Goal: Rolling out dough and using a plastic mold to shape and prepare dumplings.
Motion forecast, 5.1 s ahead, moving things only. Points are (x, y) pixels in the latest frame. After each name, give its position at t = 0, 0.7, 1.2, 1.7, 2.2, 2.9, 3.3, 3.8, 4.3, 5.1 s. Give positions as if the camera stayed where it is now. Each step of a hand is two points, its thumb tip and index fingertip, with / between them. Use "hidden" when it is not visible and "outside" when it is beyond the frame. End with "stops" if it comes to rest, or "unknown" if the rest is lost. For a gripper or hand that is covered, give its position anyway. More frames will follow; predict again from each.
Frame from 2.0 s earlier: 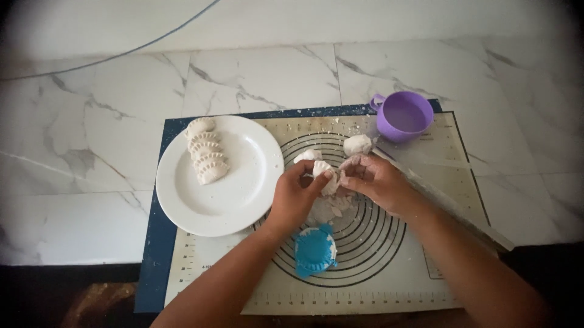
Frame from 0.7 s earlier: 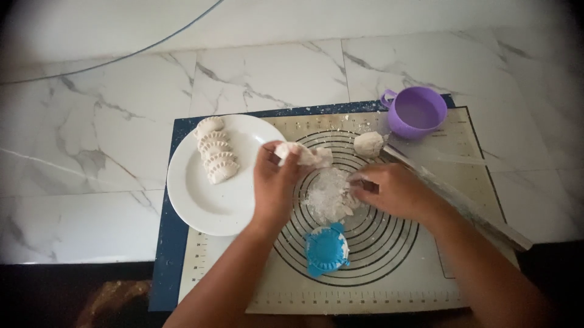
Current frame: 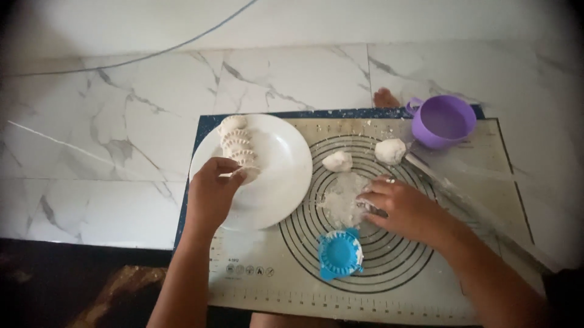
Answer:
blue plastic dumpling mold: (340, 253) (340, 253) (340, 253) (340, 253) (340, 253) (338, 259) (329, 233) (317, 191) (318, 185) (314, 170)
small lump of dough scraps: (367, 202) (368, 196) (368, 199) (377, 179) (393, 174) (391, 195) (376, 201) hidden hidden hidden
left hand: (245, 174)/(235, 167) (243, 173)/(236, 161) (340, 163)/(337, 145) (343, 161)/(341, 149) (351, 179)/(353, 168) (333, 240)/(334, 229) (327, 218)/(338, 213) (308, 185)/(311, 165) (309, 176)/(307, 159) (306, 161)/(300, 146)
right hand: (362, 216)/(360, 198) (370, 200)/(366, 192) (360, 206)/(366, 205) (370, 183)/(367, 173) (398, 182)/(402, 167) (403, 196)/(407, 194) (359, 214)/(386, 180) (358, 204)/(375, 194) (352, 210)/(372, 207) (376, 225)/(373, 217)

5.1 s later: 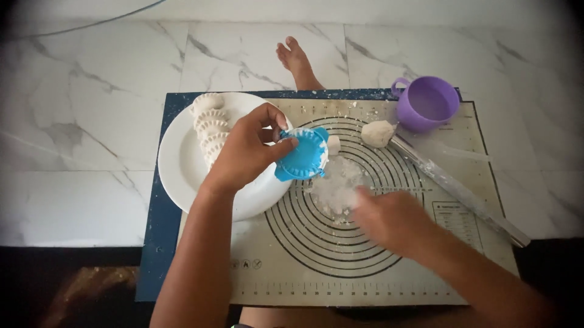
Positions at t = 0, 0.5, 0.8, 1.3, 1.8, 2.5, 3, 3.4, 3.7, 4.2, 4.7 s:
small lump of dough scraps: hidden hidden hidden hidden hidden (358, 178) (360, 168) (361, 160) (364, 151) (360, 166) (355, 183)
left hand: (291, 144)/(285, 128) (295, 147)/(287, 133) (295, 146)/(288, 133) (292, 144)/(286, 129) (292, 145)/(286, 130) (291, 142)/(286, 127) (292, 147)/(287, 133) (295, 150)/(289, 133) (293, 143)/(286, 123) (301, 140)/(297, 127) (301, 144)/(303, 128)
right hand: (359, 209)/(356, 201) (421, 234)/(422, 236) (402, 236)/(413, 234) (368, 185)/(382, 189) (373, 166)/(382, 163) (353, 181)/(355, 189) (392, 132)/(385, 174) (364, 147)/(355, 142) (363, 144)/(364, 160) (371, 136)/(376, 175) (373, 160)/(368, 171)

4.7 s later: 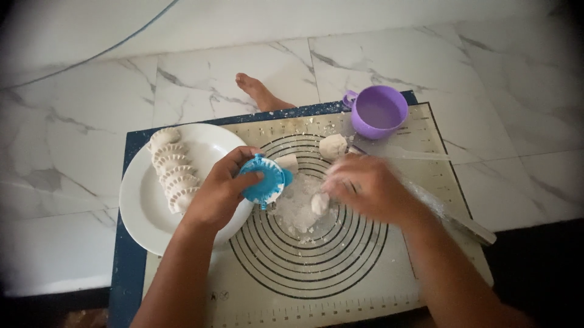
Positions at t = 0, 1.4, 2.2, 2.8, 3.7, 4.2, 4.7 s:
blue plastic dumpling mold: (263, 181) (302, 175) (307, 179) (308, 180) (310, 181) (308, 176) (307, 172)
clear plastic knife: (418, 155) (317, 173) (317, 170) (316, 172) (315, 175) (309, 191) (316, 191)
left hand: (261, 172)/(264, 155) (275, 178)/(291, 157) (286, 183)/(298, 155) (287, 183)/(301, 157) (287, 184)/(300, 157) (282, 180)/(295, 154) (281, 180)/(296, 153)
right hand: (329, 182)/(328, 192) (322, 181)/(328, 176) (323, 177)/(326, 175) (321, 179)/(324, 175) (320, 181)/(321, 182) (316, 195)/(315, 193) (326, 196)/(318, 186)

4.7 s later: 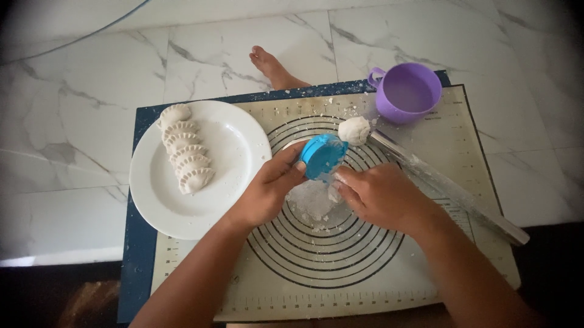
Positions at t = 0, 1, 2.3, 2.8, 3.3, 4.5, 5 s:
blue plastic dumpling mold: (324, 158) (322, 161) (310, 156) (306, 168) (309, 179) (297, 166) (302, 164)
clear plastic knife: (331, 179) (333, 181) (343, 156) (334, 163) (332, 168) (324, 166) (330, 166)
left hand: (296, 165)/(313, 137) (300, 164)/(318, 142) (281, 148)/(303, 139) (311, 168)/(301, 154) (312, 174)/(308, 162) (302, 170)/(298, 152) (305, 173)/(302, 156)
right hand: (342, 184)/(334, 173) (345, 188)/(335, 177) (347, 165)/(349, 156) (340, 169)/(343, 161) (336, 172)/(341, 170) (331, 173)/(334, 166) (332, 167)/(336, 162)

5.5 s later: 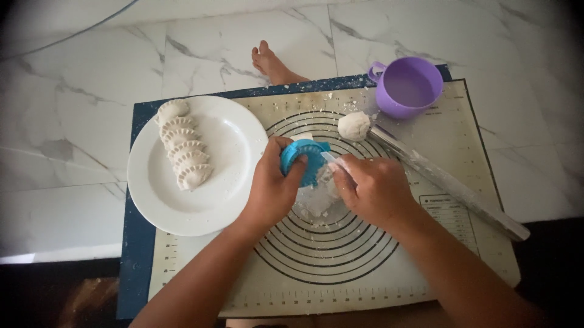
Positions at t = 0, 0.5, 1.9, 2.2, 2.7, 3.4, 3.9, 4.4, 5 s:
left hand: (301, 161)/(297, 148) (309, 167)/(307, 154) (306, 169)/(303, 150) (306, 168)/(302, 150) (307, 165)/(298, 155) (310, 167)/(299, 160) stops
right hand: (335, 166)/(339, 162) (327, 171)/(332, 167) (334, 166)/(340, 166) (333, 166)/(340, 169) (337, 162)/(345, 164) (338, 170)/(340, 167) (332, 174)/(335, 175) (337, 165)/(343, 166) (336, 166)/(343, 169)

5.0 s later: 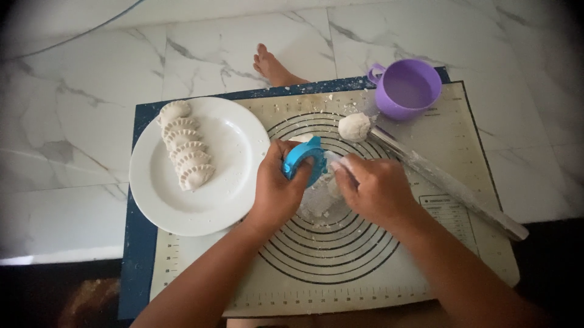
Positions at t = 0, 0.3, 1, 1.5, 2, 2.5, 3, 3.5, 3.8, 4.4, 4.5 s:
blue plastic dumpling mold: (305, 161) (305, 161) (305, 160) (304, 159) (303, 160) (305, 160) (304, 164) (292, 158) (277, 245) (257, 244) (257, 244)
clear plastic knife: (334, 159) (332, 163) (332, 162) (334, 160) (330, 164) (335, 160) (334, 165) (386, 138) (421, 132) (432, 151) (432, 151)
left hand: (308, 163)/(296, 160) (309, 165)/(298, 162) (310, 165)/(297, 168) (307, 163)/(294, 169) (309, 163)/(295, 169) (312, 162)/(296, 173) (308, 164)/(294, 172) (297, 157)/(276, 136) (287, 244)/(299, 234) (283, 160)/(281, 158) (278, 146)/(275, 149)
right hand: (336, 165)/(342, 168) (333, 166)/(341, 170) (335, 169)/(342, 169) (336, 167)/(342, 169) (331, 172)/(339, 174) (337, 168)/(343, 168) (335, 171)/(340, 175) (394, 139)/(396, 161) (436, 139)/(436, 146) (342, 197)/(339, 179) (341, 188)/(341, 167)

